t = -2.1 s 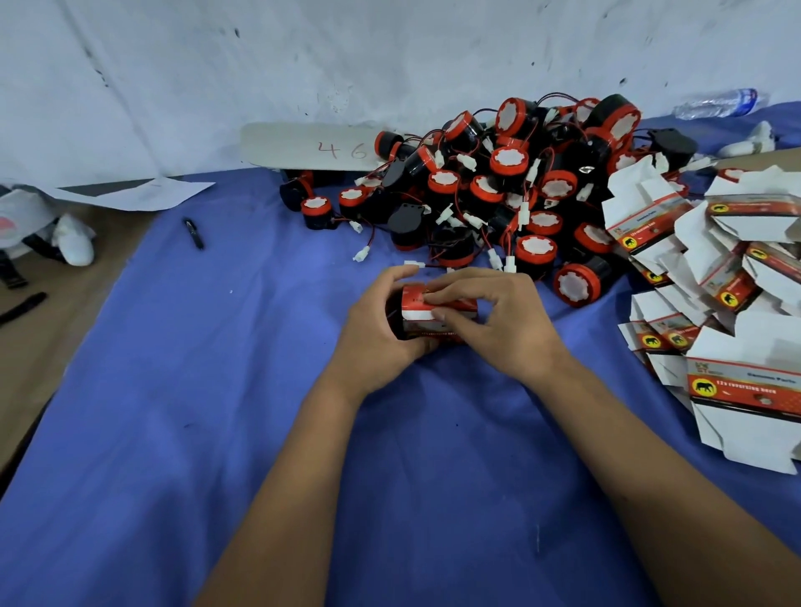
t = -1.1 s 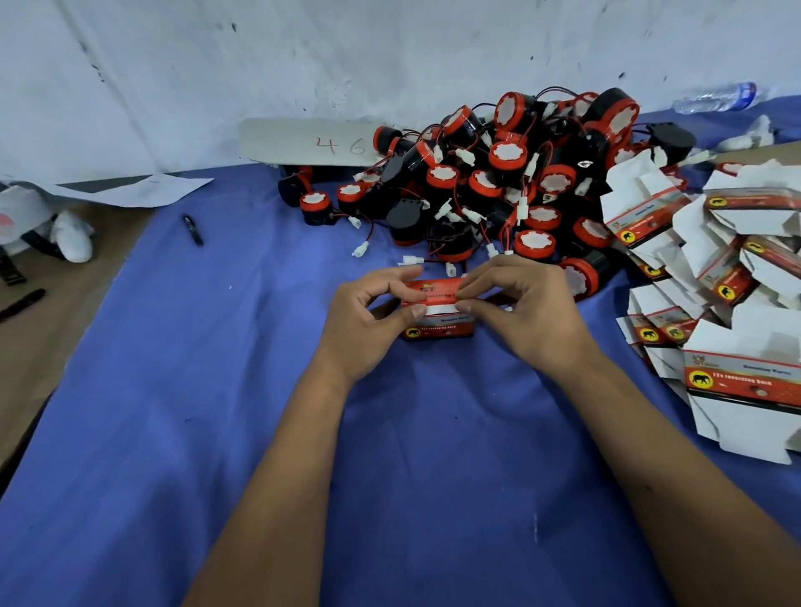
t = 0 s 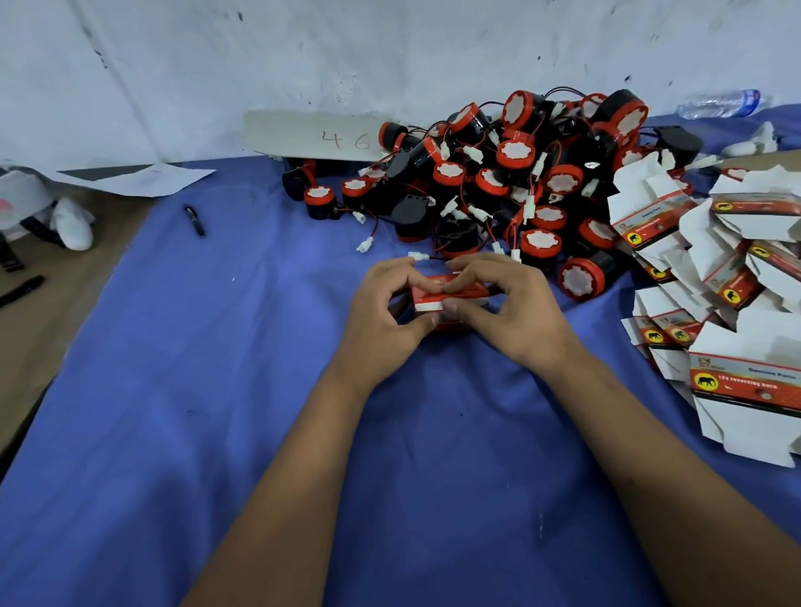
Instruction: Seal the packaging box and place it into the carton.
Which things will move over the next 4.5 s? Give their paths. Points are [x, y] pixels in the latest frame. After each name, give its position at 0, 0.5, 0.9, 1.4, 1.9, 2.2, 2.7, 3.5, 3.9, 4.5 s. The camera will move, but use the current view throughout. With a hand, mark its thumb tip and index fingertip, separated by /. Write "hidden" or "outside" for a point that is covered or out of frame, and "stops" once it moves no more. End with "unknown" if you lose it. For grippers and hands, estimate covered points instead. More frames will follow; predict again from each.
red printed packaging box: [443, 302] [448, 287] [459, 292] [474, 299] [482, 290] [469, 292] [466, 298] [468, 290] [678, 210] hidden
left hand: [436, 317]/[432, 292] [467, 314]/[439, 248] [466, 317]/[453, 250] [487, 330]/[465, 245] [495, 326]/[478, 284] [492, 327]/[446, 286] [488, 333]/[447, 313] [490, 336]/[454, 314] [690, 270]/[644, 254] unknown
right hand: [448, 303]/[449, 289] [462, 275]/[451, 242] [468, 276]/[462, 253] [485, 272]/[460, 263] [491, 261]/[480, 257] [488, 283]/[456, 246] [463, 270]/[449, 245] [452, 286]/[466, 254] [642, 219]/[713, 134] unknown

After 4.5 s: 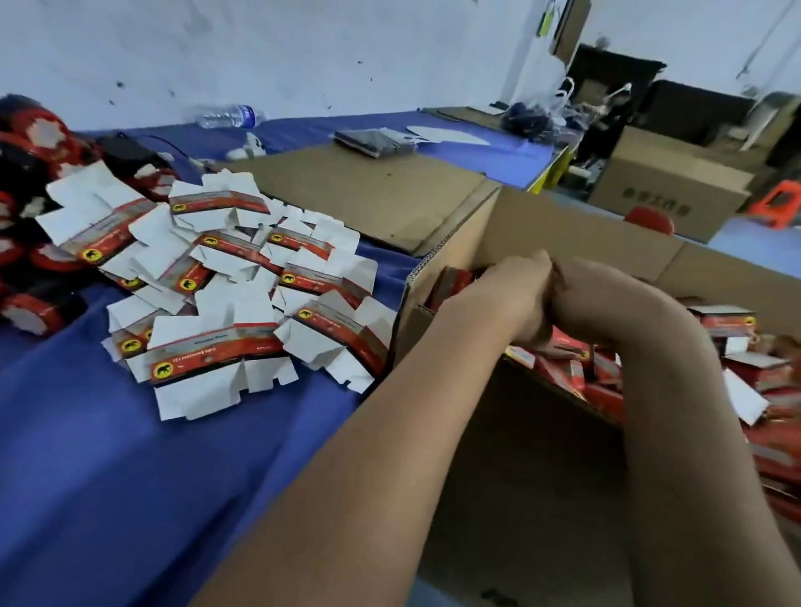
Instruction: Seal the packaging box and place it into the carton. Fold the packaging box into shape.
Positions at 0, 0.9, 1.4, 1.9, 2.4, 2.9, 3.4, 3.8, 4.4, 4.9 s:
red and white folding packaging box: [215, 353] [207, 331] outside outside outside outside outside outside outside outside
left hand: [543, 334]/[535, 277] [160, 345]/[169, 330] outside outside outside outside outside outside outside outside
right hand: [551, 302]/[542, 303] [209, 401]/[191, 293] outside outside outside outside outside outside outside outside

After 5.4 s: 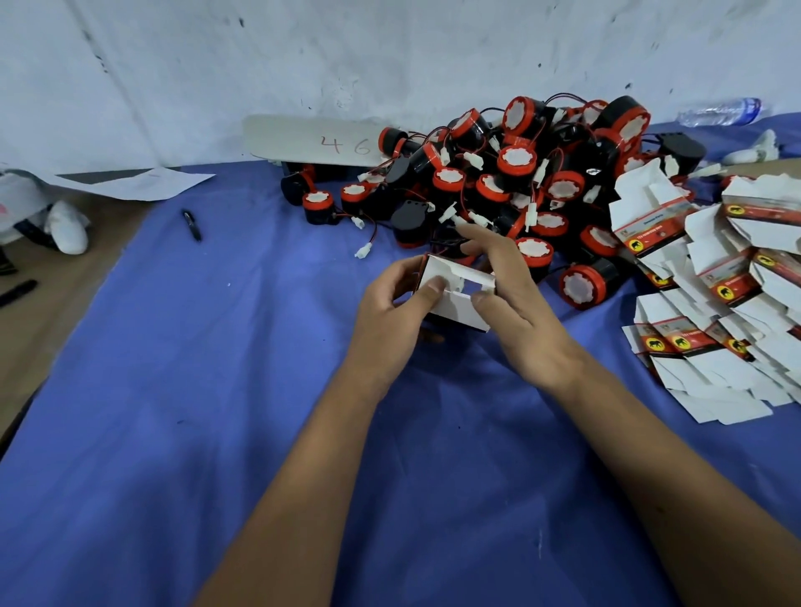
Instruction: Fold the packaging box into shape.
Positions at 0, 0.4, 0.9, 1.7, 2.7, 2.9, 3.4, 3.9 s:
red and white folding packaging box: [454, 294] [448, 291] [464, 296] [457, 280] [480, 288] [470, 285] [471, 276] [437, 295]
red and black wired headlamp: [587, 284] [587, 284] [587, 284] [587, 284] [587, 284] [587, 284] [587, 284] [570, 282]
left hand: [433, 280]/[435, 261] [429, 260]/[433, 246] [441, 275]/[449, 236] [463, 320]/[430, 231] [474, 322]/[464, 241] [471, 321]/[454, 243] [438, 299]/[438, 273] [410, 291]/[387, 266]
right hand: [476, 293]/[458, 236] [440, 303]/[453, 230] [454, 297]/[458, 232] [453, 245]/[449, 225] [472, 285]/[475, 246] [482, 281]/[478, 246] [463, 325]/[448, 252] [553, 295]/[564, 250]

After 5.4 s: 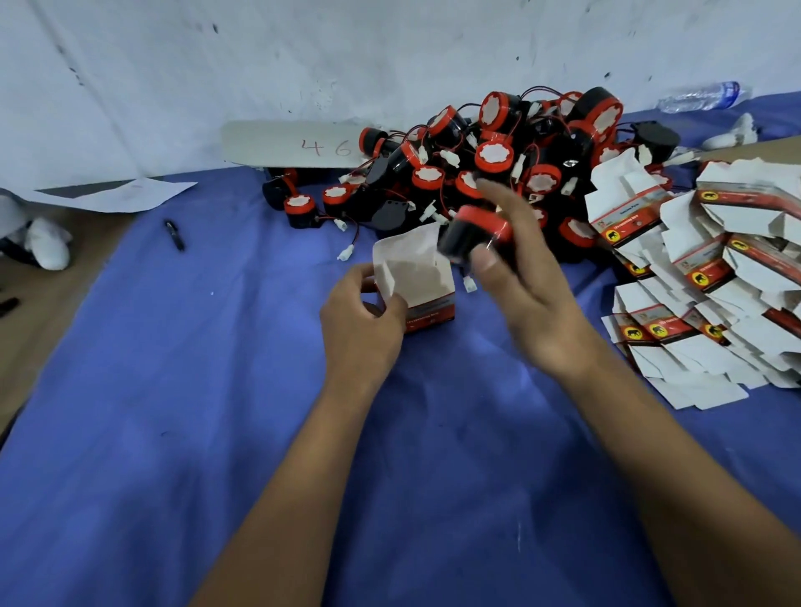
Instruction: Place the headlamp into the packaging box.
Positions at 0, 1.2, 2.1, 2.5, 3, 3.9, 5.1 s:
red and white folding packaging box: [417, 288] [434, 298] [446, 309] [439, 309] [429, 310] [407, 316] [434, 316]
red and black wired headlamp: [476, 238] [430, 303] [434, 308] [428, 306] [418, 309] [397, 312] [423, 315]
red and black wired headlamp: [501, 255] [501, 255] [501, 255] [501, 255] [501, 255] [480, 275] hidden
left hand: [394, 291]/[388, 269] [421, 292]/[412, 278] [420, 293]/[410, 292] [415, 295]/[400, 297] [398, 292]/[403, 288] [385, 297]/[386, 292] [425, 298]/[408, 294]
right hand: [474, 250]/[473, 198] [445, 277]/[455, 280] [482, 245]/[488, 227] [472, 252]/[463, 239] [543, 211]/[542, 196] [493, 286]/[507, 257] [471, 241]/[473, 241]

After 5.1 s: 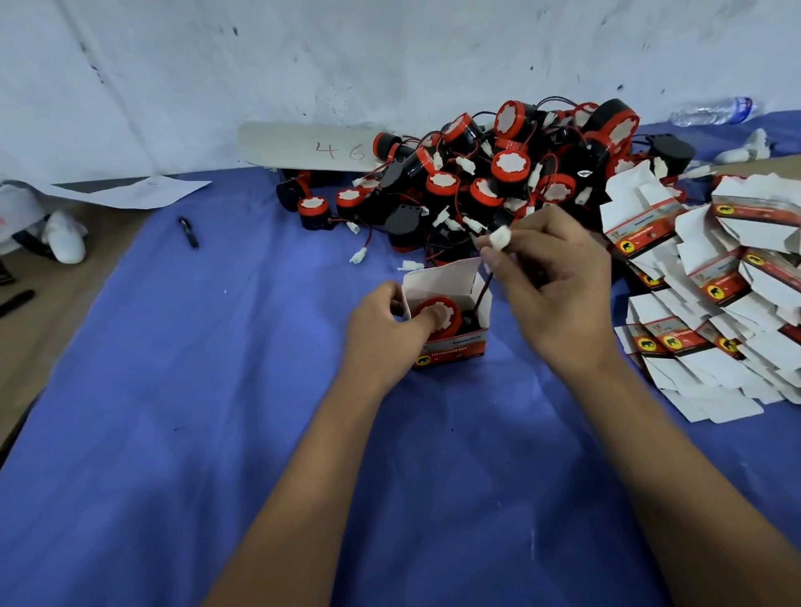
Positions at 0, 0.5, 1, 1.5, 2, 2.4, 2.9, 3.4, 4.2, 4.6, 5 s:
red and black wired headlamp: [438, 319] [444, 322] [440, 319] [443, 318] [442, 317] [444, 316] [454, 313] [461, 318] [452, 318] hidden hidden
left hand: [439, 303]/[422, 298] [438, 309]/[432, 290] [421, 326]/[435, 301] [445, 361]/[437, 307] [447, 360]/[430, 314] [465, 328]/[441, 303] [430, 311]/[425, 312] [439, 305]/[427, 307] [441, 298]/[427, 305] stops
right hand: [490, 247]/[491, 247] [472, 308]/[461, 305] [425, 306]/[447, 309] [440, 307]/[458, 306] [437, 300]/[451, 285] [460, 297]/[460, 297] [468, 302]/[469, 297] [461, 289]/[485, 310] [460, 288]/[446, 286] [471, 290]/[460, 293] [460, 288]/[458, 284]

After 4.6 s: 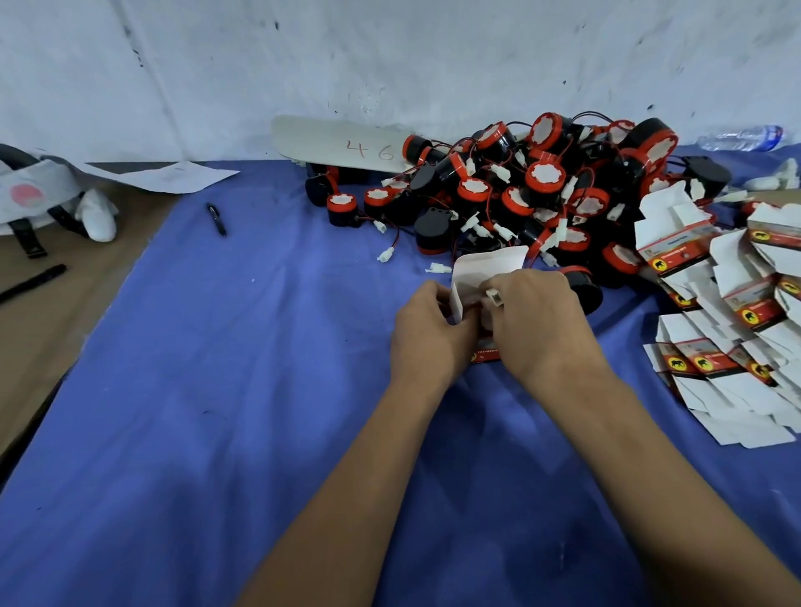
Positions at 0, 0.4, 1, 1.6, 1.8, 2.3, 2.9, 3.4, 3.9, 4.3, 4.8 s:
red and white folding packaging box: [481, 313] [480, 314] [479, 310] [481, 308] [482, 309] [482, 314] [484, 313] [484, 307] [484, 315] [478, 321] [475, 334]
left hand: [475, 300]/[459, 306] [476, 301]/[460, 305] [466, 313]/[459, 311] [473, 340]/[466, 303] [481, 337]/[469, 302] [481, 335]/[470, 300] [480, 343]/[469, 302] [478, 342]/[467, 304] [465, 288]/[465, 280] [486, 286]/[470, 279] [438, 325]/[457, 305]
right hand: [504, 296]/[492, 299] [493, 293]/[491, 290] [496, 329]/[461, 313] [468, 329]/[467, 349] [462, 309]/[460, 330] [465, 318]/[469, 318] [482, 321]/[465, 339] [467, 336]/[463, 342] [528, 278]/[531, 255] [486, 322]/[485, 279] [486, 328]/[477, 306]

